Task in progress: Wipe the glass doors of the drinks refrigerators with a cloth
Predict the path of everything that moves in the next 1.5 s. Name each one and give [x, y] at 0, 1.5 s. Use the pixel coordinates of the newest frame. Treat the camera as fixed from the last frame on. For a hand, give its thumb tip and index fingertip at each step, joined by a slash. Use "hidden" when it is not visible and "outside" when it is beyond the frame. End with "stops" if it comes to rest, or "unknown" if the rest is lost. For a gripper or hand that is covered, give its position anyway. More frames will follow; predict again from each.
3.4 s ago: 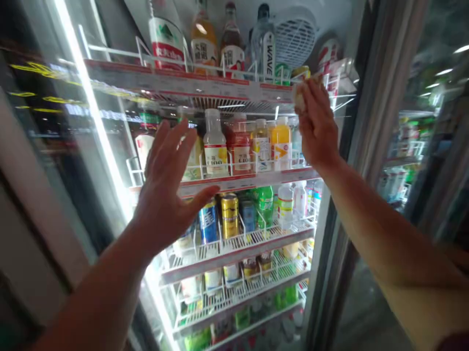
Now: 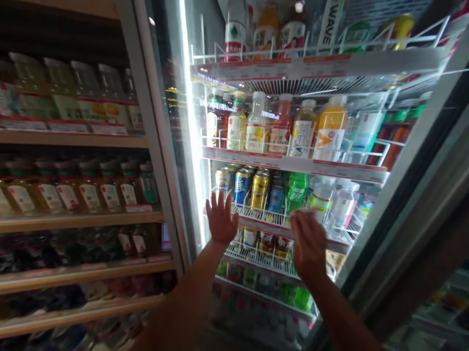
stained whitish cloth: [303, 214] [329, 131]
right hand: [306, 237]/[300, 218] [303, 167]/[307, 135]

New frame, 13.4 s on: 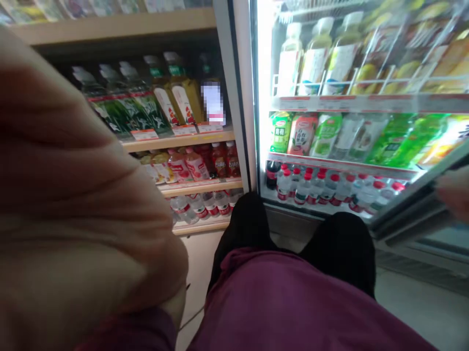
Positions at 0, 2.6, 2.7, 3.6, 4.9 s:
stained whitish cloth: hidden [212, 142] [208, 136] [211, 120] [258, 199]
smartphone with lit screen: [213, 103] [213, 103] [213, 103] [206, 102] [249, 139]
small wired controller with blue light: hidden hidden [111, 156] [171, 178] [161, 165]

